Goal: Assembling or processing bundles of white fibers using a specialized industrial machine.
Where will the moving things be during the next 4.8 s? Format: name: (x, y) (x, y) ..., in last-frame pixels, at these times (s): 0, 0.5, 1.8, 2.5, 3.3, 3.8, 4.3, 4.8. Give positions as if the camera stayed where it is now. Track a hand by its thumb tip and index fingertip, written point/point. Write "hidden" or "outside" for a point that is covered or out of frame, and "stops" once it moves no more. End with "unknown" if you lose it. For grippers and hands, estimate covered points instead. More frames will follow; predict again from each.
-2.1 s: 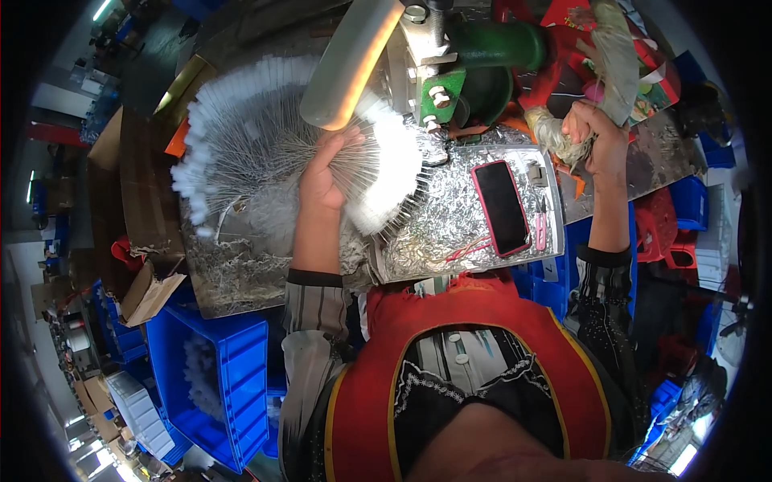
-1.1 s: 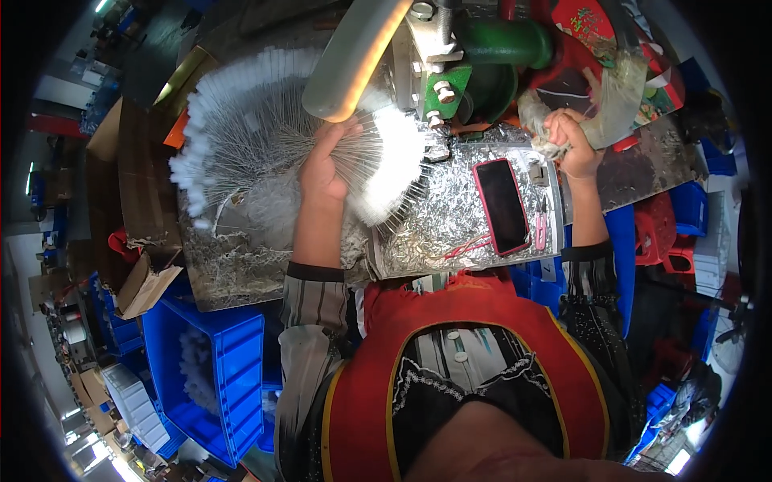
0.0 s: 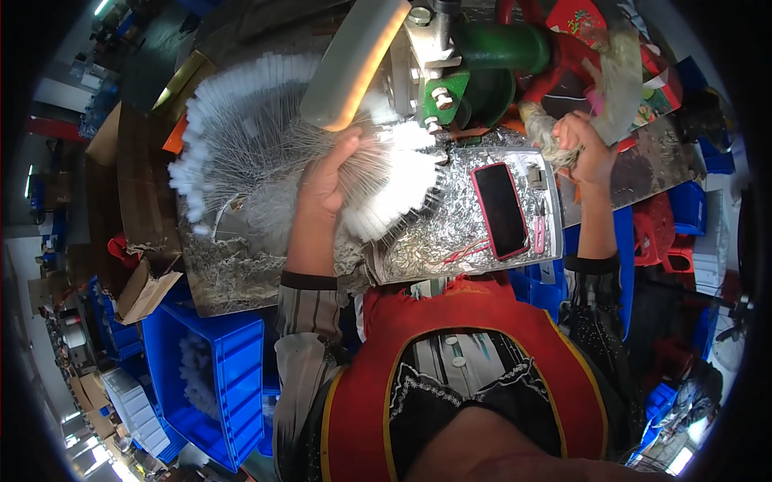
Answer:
fanned bundle of white-tipped wire brushes: (384, 172) (375, 171) (373, 165) (373, 166) (369, 162) (367, 162) (374, 163) (382, 163)
left hand: (349, 138)/(356, 130) (335, 139)/(341, 131) (342, 135)/(341, 130) (338, 132)/(336, 128) (332, 132)/(336, 127) (329, 131)/(331, 127) (336, 139)/(341, 134) (341, 133)/(343, 128)
right hand: (573, 117)/(577, 137) (580, 108)/(580, 119) (576, 116)/(578, 136) (584, 105)/(587, 124) (583, 104)/(588, 127) (577, 110)/(580, 131) (581, 106)/(578, 114) (580, 110)/(575, 114)

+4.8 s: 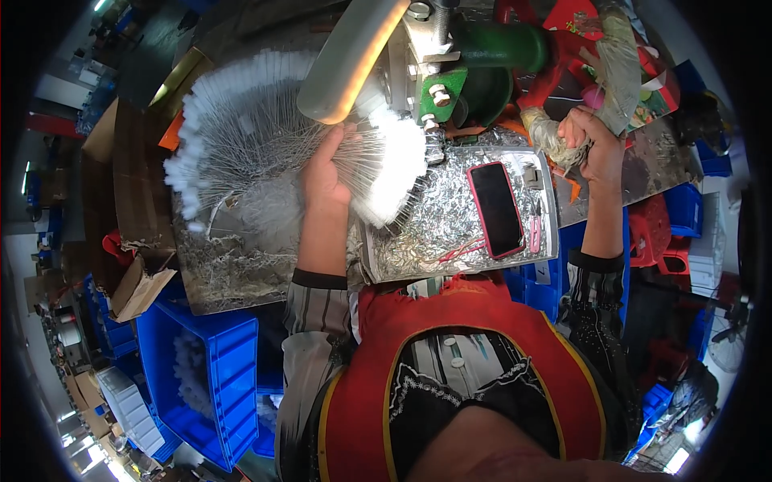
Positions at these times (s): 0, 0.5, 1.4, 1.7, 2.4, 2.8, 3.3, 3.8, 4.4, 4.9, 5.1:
red press lever with cloth-wrapped handle: (619, 72) (617, 91) (619, 69) (621, 91) (617, 66) (615, 70) (618, 69) (619, 89) (619, 89) (619, 67) (619, 75)
right hand: (578, 111)/(573, 115) (563, 118)/(563, 136) (579, 108)/(581, 125) (568, 119)/(567, 136) (578, 108)/(582, 127) (574, 109)/(578, 129) (579, 111)/(581, 127) (561, 120)/(563, 141) (563, 119)/(561, 133) (581, 104)/(588, 129) (575, 112)/(575, 124)

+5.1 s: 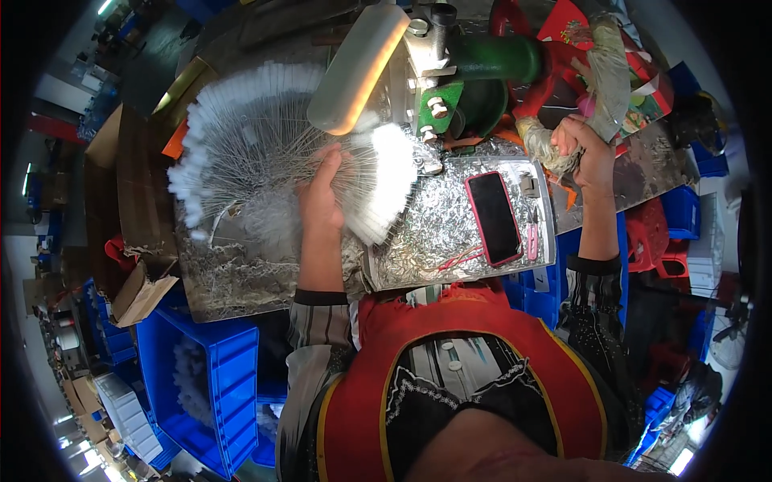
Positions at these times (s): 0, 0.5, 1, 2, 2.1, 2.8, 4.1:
right hand: (569, 121)/(569, 133) (575, 116)/(577, 131) (558, 126)/(560, 146) (573, 114)/(576, 131) (572, 116)/(574, 134) (571, 119)/(567, 122) (567, 120)/(568, 135)

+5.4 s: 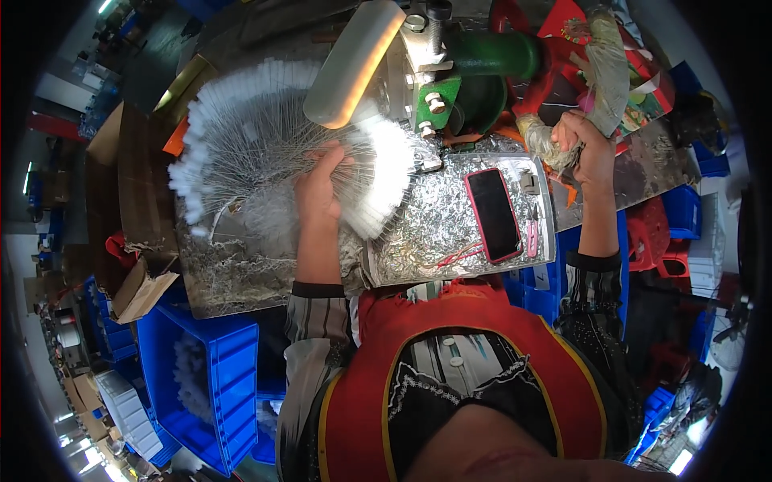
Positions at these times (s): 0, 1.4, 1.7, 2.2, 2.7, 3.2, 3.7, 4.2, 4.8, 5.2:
red press lever with cloth-wrapped handle: hidden (607, 67) (611, 88) (611, 75) (609, 73) (609, 79) (608, 71) (607, 76) (608, 69) (610, 79)

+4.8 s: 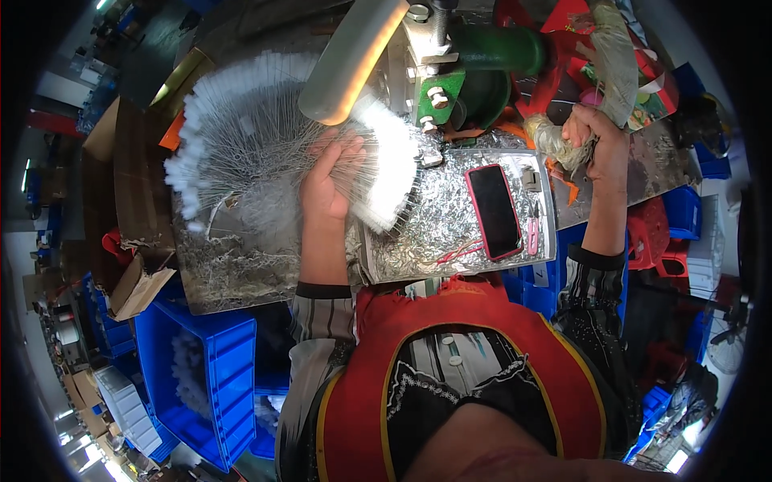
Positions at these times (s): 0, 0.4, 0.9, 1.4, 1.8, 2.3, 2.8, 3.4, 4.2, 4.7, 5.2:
red press lever with cloth-wrapped handle: (616, 69) (618, 79) (618, 72) (618, 67) (620, 78) (618, 72) (617, 92) (619, 75) (619, 93) (622, 75) (617, 87)
left hand: (334, 145)/(334, 132) (333, 143)/(330, 129) (332, 143)/(328, 130) (331, 143)/(326, 130) (326, 140)/(321, 132) (331, 127)/(335, 126) (333, 128)/(337, 122) (330, 142)/(328, 128) (340, 136)/(335, 125) (346, 133)/(335, 123) (337, 133)/(331, 122)
right hand: (579, 110)/(578, 122) (575, 112)/(580, 139) (581, 108)/(587, 135) (583, 107)/(588, 127) (573, 118)/(574, 135) (580, 111)/(581, 127) (563, 121)/(564, 140) (575, 115)/(571, 121) (565, 125)/(562, 138) (579, 111)/(581, 133) (566, 122)/(563, 134)

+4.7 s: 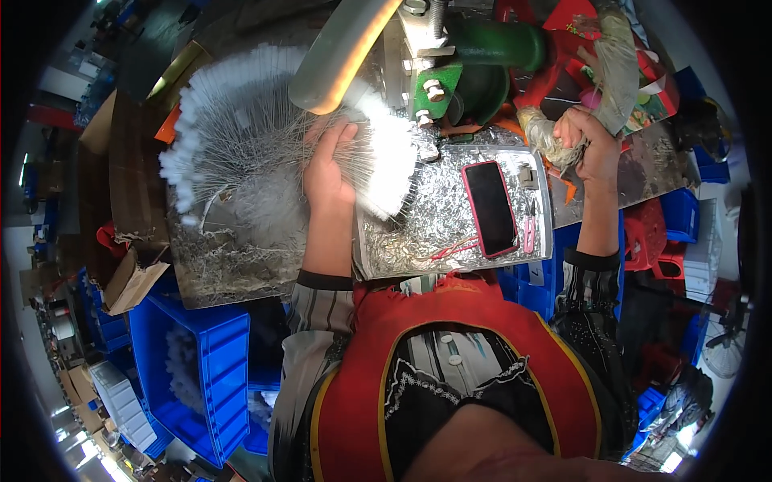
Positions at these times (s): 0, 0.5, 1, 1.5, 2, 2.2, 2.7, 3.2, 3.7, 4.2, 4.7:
red press lever with cloth-wrapped handle: (619, 72) (614, 85) (616, 70) (617, 77) (615, 71) (616, 71) (615, 67) (612, 68) (616, 70) (615, 68) (613, 88)
left hand: (339, 128)/(328, 118) (330, 128)/(324, 117) (326, 130)/(320, 119) (323, 131)/(324, 124) (329, 142)/(334, 133) (326, 143)/(331, 133) (326, 141)/(330, 132) (331, 139)/(331, 130) (333, 134)/(332, 126) (331, 131)/(329, 124) (334, 126)/(332, 119)
right hand: (575, 108)/(576, 130) (561, 118)/(558, 130) (574, 108)/(577, 129) (567, 112)/(568, 133) (572, 109)/(570, 119) (572, 109)/(570, 116) (574, 108)/(572, 119) (572, 107)/(569, 117) (573, 109)/(574, 127) (576, 106)/(578, 127) (560, 120)/(563, 141)

